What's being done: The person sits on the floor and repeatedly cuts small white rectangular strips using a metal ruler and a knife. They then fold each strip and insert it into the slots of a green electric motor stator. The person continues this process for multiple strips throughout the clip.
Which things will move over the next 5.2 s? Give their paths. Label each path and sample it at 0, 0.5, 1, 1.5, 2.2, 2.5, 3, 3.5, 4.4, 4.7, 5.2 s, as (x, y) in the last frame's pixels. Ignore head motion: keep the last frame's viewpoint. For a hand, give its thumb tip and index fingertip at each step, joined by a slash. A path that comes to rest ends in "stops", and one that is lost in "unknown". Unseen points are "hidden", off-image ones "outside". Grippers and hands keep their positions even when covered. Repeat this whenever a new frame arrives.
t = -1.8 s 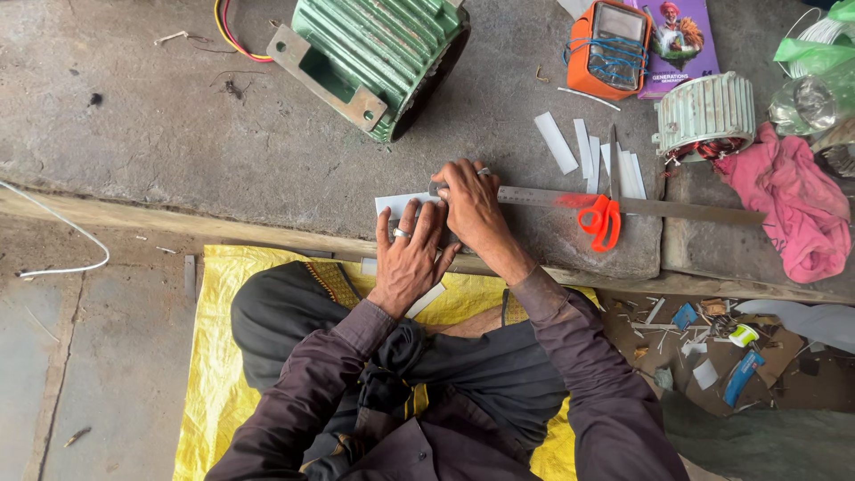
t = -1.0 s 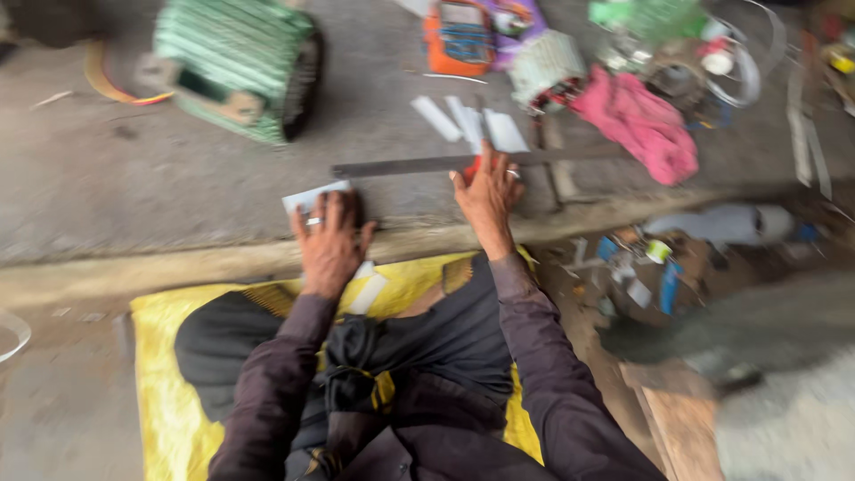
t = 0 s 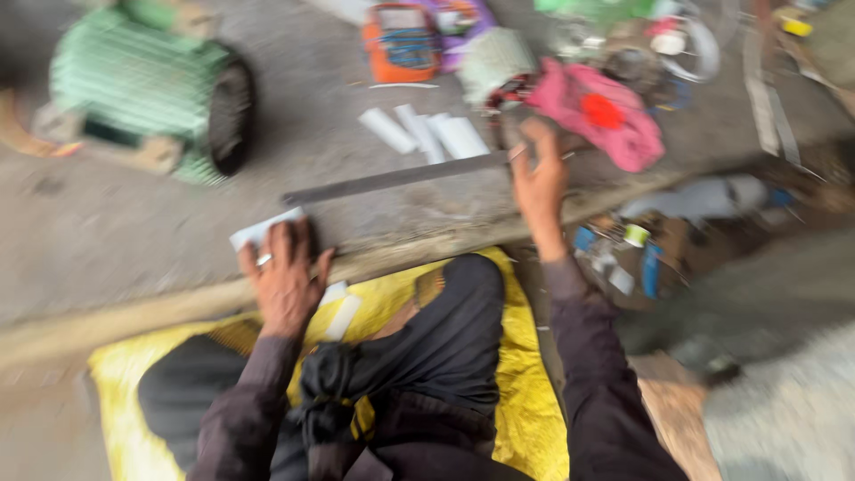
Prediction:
long steel ruler: (434, 171) (448, 165) (446, 169) (439, 173) (438, 173) (438, 169) (432, 171) (424, 174) (426, 172) (441, 171) (452, 168)
left hand: (329, 252)/(298, 219) (326, 242)/(291, 210) (326, 244)/(290, 211) (324, 253)/(288, 218) (332, 263)/(290, 212) (337, 261)/(291, 209) (333, 263)/(285, 210) (318, 258)/(273, 216) stops
right hand: (518, 148)/(527, 129) (303, 204)/(298, 178) (298, 203)/(283, 193) (294, 212)/(279, 196) (291, 207)/(286, 199) (294, 201)/(295, 193) (296, 203)/(303, 194) (293, 205)/(293, 196) (297, 209)/(302, 204) (301, 224)/(306, 217) (298, 228)/(299, 208)

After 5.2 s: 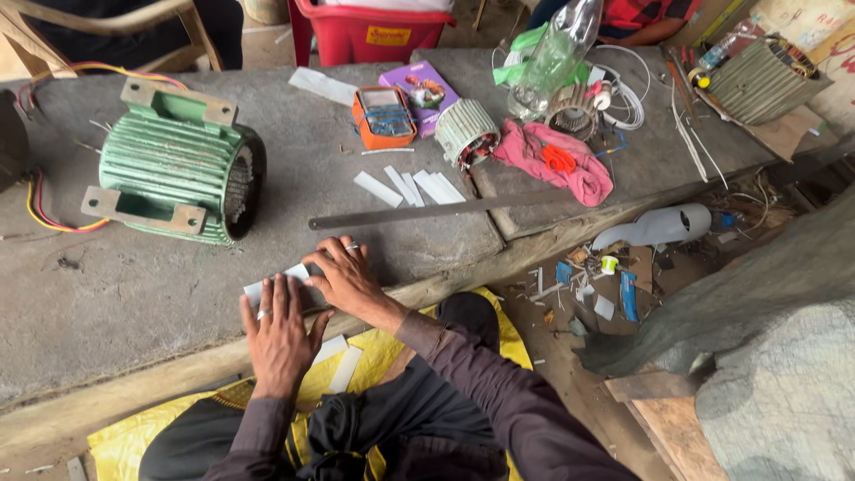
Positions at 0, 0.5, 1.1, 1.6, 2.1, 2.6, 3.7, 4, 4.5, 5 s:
white insulation strip: (277, 283) (287, 294) (317, 330) (318, 352) (332, 376) (344, 382) (326, 348) (298, 327) (297, 336) (308, 337)
left hand: (327, 313)/(289, 278) (317, 325)/(301, 296) (288, 339)/(289, 330) (315, 363)/(313, 334) (321, 368)/(323, 359) (324, 372)/(328, 351) (329, 364)/(323, 344) (296, 330)/(290, 317) (297, 337)/(287, 327) (303, 341)/(301, 326)
right hand: (308, 283)/(308, 264) (308, 292)/(310, 274) (340, 325)/(343, 313) (329, 366)/(316, 342) (340, 410)/(318, 368) (382, 402)/(314, 370) (336, 362)/(335, 342) (306, 339)/(300, 313) (307, 346)/(299, 323) (311, 346)/(312, 321)

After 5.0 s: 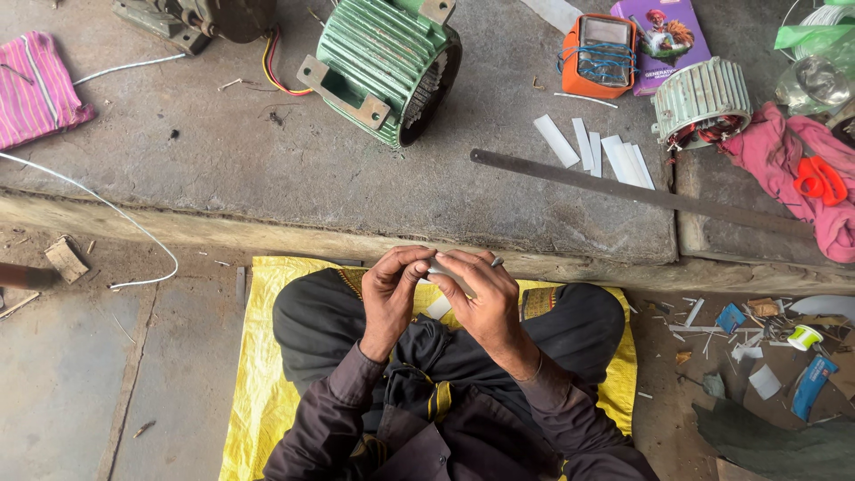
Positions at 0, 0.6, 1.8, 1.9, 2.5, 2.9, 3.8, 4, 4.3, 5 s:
white insulation strip: (433, 266) (445, 193) (431, 112) (431, 112) (435, 124) (440, 121) (437, 118) (429, 117) stops
left hand: (427, 266)/(430, 252) (388, 198)/(396, 185) (367, 159)/(362, 149) (367, 159)/(362, 149) (366, 159)/(362, 148) (367, 157)/(365, 148) (368, 156)/(366, 149) (369, 158)/(367, 150) (369, 156)/(367, 149) (303, 123)/(313, 115)
right hand: (432, 276)/(442, 254) (446, 202)/(448, 191) (425, 113)/(429, 109) (424, 115)/(426, 111) (422, 125)/(431, 95) (433, 130)/(438, 116) (435, 130)/(440, 116) (431, 115)/(434, 108) stops

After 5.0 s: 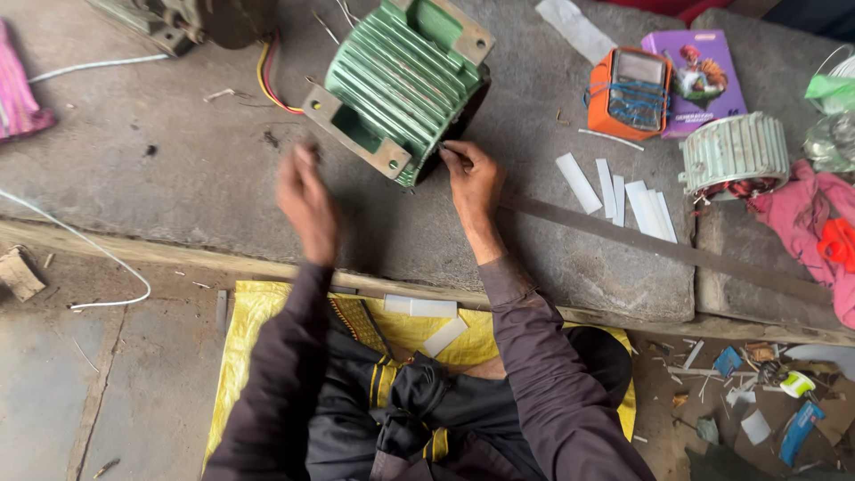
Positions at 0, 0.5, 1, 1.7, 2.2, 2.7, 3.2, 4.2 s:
white insulation strip: (433, 307) (433, 307) (433, 307) (433, 307) (433, 307) (433, 307) (434, 312) (438, 359)
left hand: (302, 152)/(314, 140) (326, 64)/(348, 71) (351, 113)/(361, 97) (354, 131)/(364, 103) (359, 120)/(362, 88) (249, 190)/(286, 175) (266, 372)/(300, 356) (428, 355)/(433, 343)
right hand: (444, 150)/(446, 141) (442, 167)/(442, 155) (443, 171)/(442, 152) (449, 169)/(442, 151) (453, 164)/(449, 145) (463, 258)/(459, 243) (448, 331)/(450, 314) (449, 363)/(450, 353)

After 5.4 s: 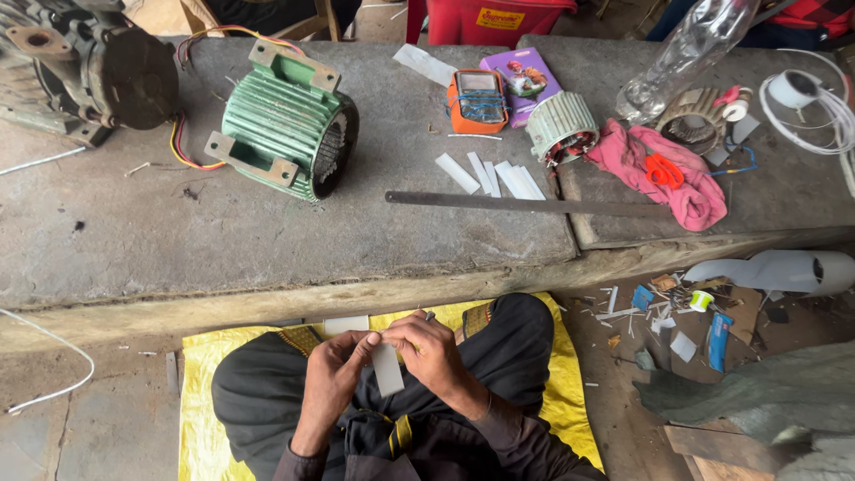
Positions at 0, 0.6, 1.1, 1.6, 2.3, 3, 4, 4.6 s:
white insulation strip: (386, 366) (389, 363) (321, 324) (334, 242) (341, 242) stops
left hand: (373, 339)/(375, 342) (381, 340)/(379, 339) (347, 307)/(341, 297) (372, 242)/(370, 228) (380, 250)/(377, 237) (394, 284)/(374, 229) stops
right hand: (386, 338)/(388, 334) (394, 336)/(393, 331) (512, 236)/(518, 217) (411, 310)/(406, 303) (404, 161)/(401, 147) (392, 175)/(394, 157) (402, 206)/(398, 187) (401, 221)/(404, 207)

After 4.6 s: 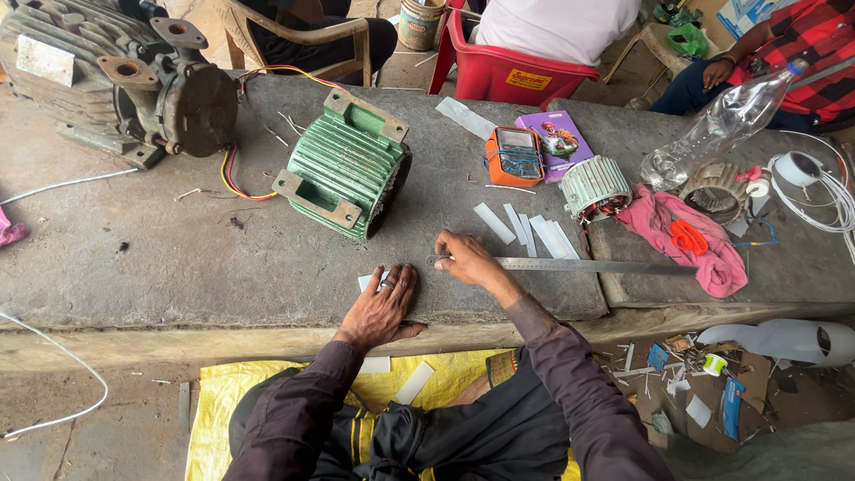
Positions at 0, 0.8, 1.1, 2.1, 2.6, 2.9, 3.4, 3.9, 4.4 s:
long steel ruler: (561, 265) (546, 266) stops
right hand: (435, 267)/(438, 253) (416, 265)/(413, 257) (416, 267)/(410, 256) (416, 271)/(415, 261) (413, 272)/(412, 264) (419, 267)/(422, 264) (413, 268)/(412, 263) (412, 254)/(412, 245) (413, 270)/(413, 262)

